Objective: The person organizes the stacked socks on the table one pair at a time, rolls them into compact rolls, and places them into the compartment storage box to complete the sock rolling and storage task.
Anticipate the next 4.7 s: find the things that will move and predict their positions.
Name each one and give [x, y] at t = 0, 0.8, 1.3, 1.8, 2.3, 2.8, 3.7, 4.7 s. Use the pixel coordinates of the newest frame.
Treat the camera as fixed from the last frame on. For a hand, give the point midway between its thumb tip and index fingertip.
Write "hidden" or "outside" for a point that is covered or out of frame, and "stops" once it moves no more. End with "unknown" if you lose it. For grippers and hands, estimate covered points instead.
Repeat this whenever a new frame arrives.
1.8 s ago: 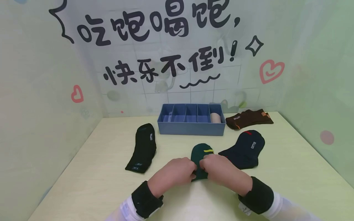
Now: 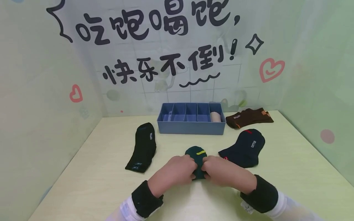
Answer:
green socks with yellow stripe: [198, 162] [193, 165] [196, 163] [194, 163] [195, 164] [196, 164] [195, 165] [196, 171]
left hand: [189, 174] [188, 168] [187, 171] [190, 167] [189, 166] [187, 167] stops
right hand: [202, 173] [197, 171] [198, 169] [199, 169] [199, 170] [200, 169] [198, 167] [194, 168]

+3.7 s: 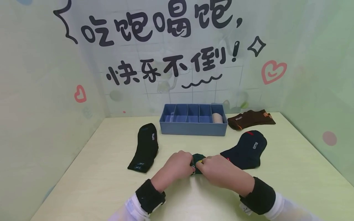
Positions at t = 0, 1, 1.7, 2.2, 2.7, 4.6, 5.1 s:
green socks with yellow stripe: [197, 165] [198, 171] [198, 172] [198, 174] [201, 156] [204, 118] [204, 118]
navy socks with red stripe: [247, 152] [247, 152] [247, 152] [247, 152] [247, 152] hidden [220, 161]
left hand: [189, 167] [187, 169] [188, 166] [188, 168] [182, 157] [167, 148] [181, 153]
right hand: [200, 167] [196, 168] [197, 174] [198, 176] [202, 152] unknown

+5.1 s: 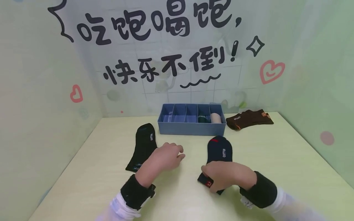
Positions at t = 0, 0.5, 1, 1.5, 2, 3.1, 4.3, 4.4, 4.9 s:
navy socks with red stripe: [219, 161] [192, 179] [193, 179] [194, 179] [196, 181] [202, 159] stops
left hand: [180, 153] [170, 156] [171, 151] [173, 153] [180, 163] [192, 176] [190, 181] stops
right hand: [206, 182] [197, 207] [203, 209] [203, 207] [209, 204] [204, 183] stops

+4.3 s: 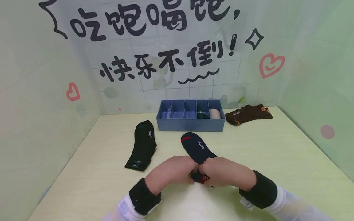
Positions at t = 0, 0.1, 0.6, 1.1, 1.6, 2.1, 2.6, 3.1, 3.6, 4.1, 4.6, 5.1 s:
navy socks with red stripe: [201, 155] [201, 155] [202, 156] [194, 156] [194, 157] [188, 157] [193, 158] stops

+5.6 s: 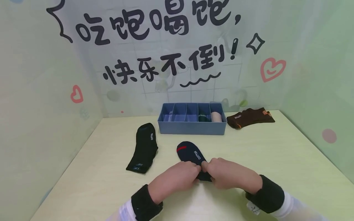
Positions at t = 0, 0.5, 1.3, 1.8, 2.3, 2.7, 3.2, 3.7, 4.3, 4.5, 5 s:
navy socks with red stripe: [195, 160] [195, 160] [197, 161] [196, 160] [197, 160] [198, 160] [198, 160] [197, 160] [202, 165] stops
right hand: [206, 176] [205, 175] [203, 173] [204, 172] [206, 172] [204, 170] [204, 171] [203, 171] [204, 171] [202, 168] [203, 173]

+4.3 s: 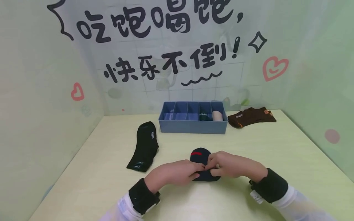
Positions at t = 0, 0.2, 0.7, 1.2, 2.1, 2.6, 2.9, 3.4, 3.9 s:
left hand: [199, 172] [198, 171] [195, 173] [197, 179] [190, 170] [194, 172] stops

